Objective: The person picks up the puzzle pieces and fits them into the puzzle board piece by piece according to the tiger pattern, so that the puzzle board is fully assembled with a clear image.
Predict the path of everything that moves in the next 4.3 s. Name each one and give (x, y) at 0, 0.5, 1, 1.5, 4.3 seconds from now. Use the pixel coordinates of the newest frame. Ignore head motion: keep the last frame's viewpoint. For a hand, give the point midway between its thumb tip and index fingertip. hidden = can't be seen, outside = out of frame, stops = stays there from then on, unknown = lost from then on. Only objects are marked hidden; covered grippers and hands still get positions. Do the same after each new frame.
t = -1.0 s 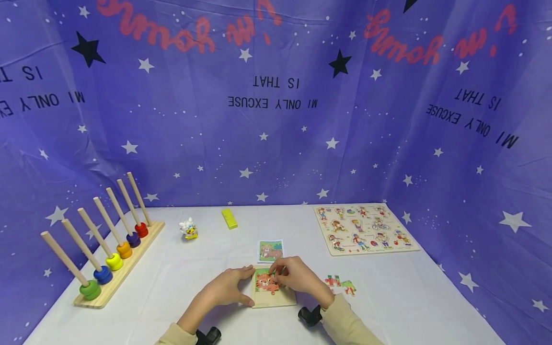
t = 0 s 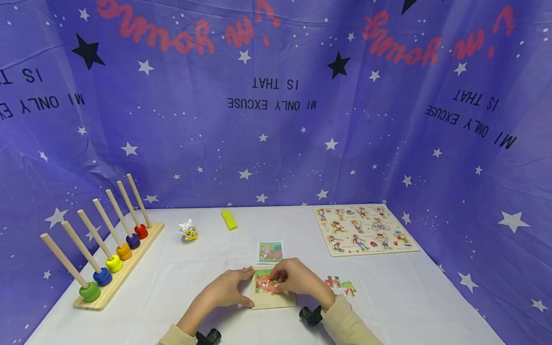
orange and dark green jigsaw piece: (333, 282) (333, 282) (333, 282) (333, 282) (323, 272)
right hand: (270, 288) (270, 289) (270, 289) (270, 288) (320, 271)

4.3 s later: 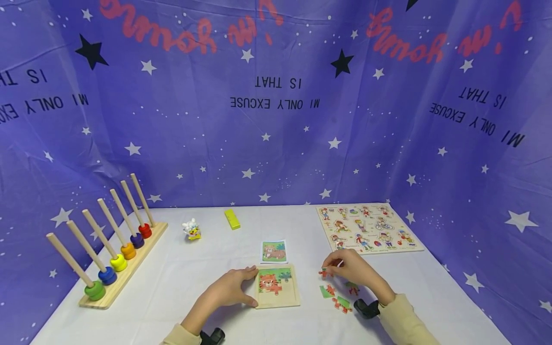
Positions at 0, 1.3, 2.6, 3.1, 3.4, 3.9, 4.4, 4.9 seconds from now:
orange and dark green jigsaw piece: (326, 272) (290, 280) (289, 285) stops
right hand: (324, 271) (287, 279) (285, 282) (285, 286) (285, 286) (294, 277) (311, 280) (335, 283)

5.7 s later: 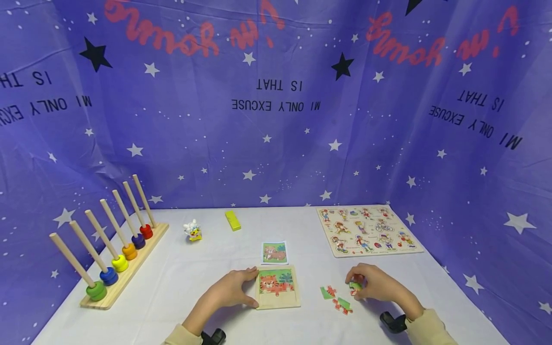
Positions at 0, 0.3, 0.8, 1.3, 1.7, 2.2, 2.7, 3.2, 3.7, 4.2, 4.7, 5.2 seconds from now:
light green corner jigsaw piece: (354, 287) (357, 286) (355, 286) (343, 284) (326, 282) (310, 284) (291, 290) (276, 294) (267, 296) stops
right hand: (350, 292) (353, 292) (354, 288) (340, 282) (324, 280) (307, 283) (287, 288) (273, 291) (264, 293) stops

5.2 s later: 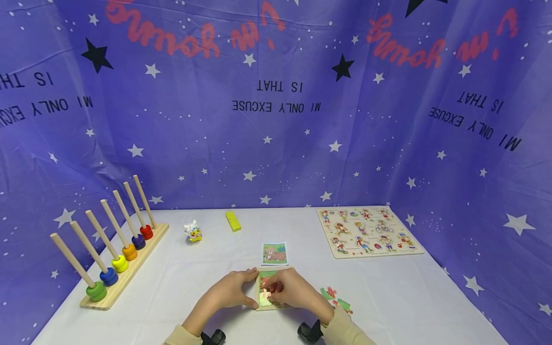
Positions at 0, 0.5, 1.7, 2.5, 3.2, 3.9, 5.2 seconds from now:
right hand: (264, 296) (268, 293) (266, 295) (266, 295) (268, 292) (303, 285) (339, 309)

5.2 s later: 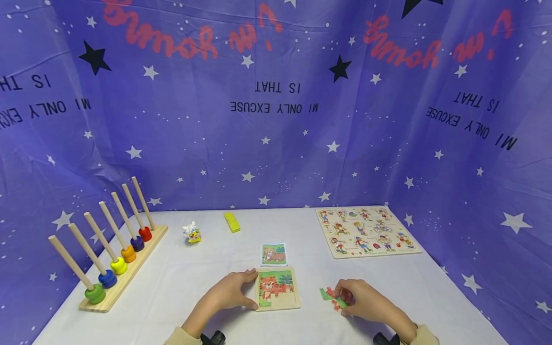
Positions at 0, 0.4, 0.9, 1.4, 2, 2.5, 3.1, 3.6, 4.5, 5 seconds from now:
green and orange edge jigsaw piece: (341, 304) (341, 304) (334, 301) (317, 298) (300, 296) (285, 297) (279, 298) stops
right hand: (338, 309) (337, 309) (331, 302) (315, 300) (298, 298) (280, 294) (275, 297) (275, 298) (276, 300) (275, 302)

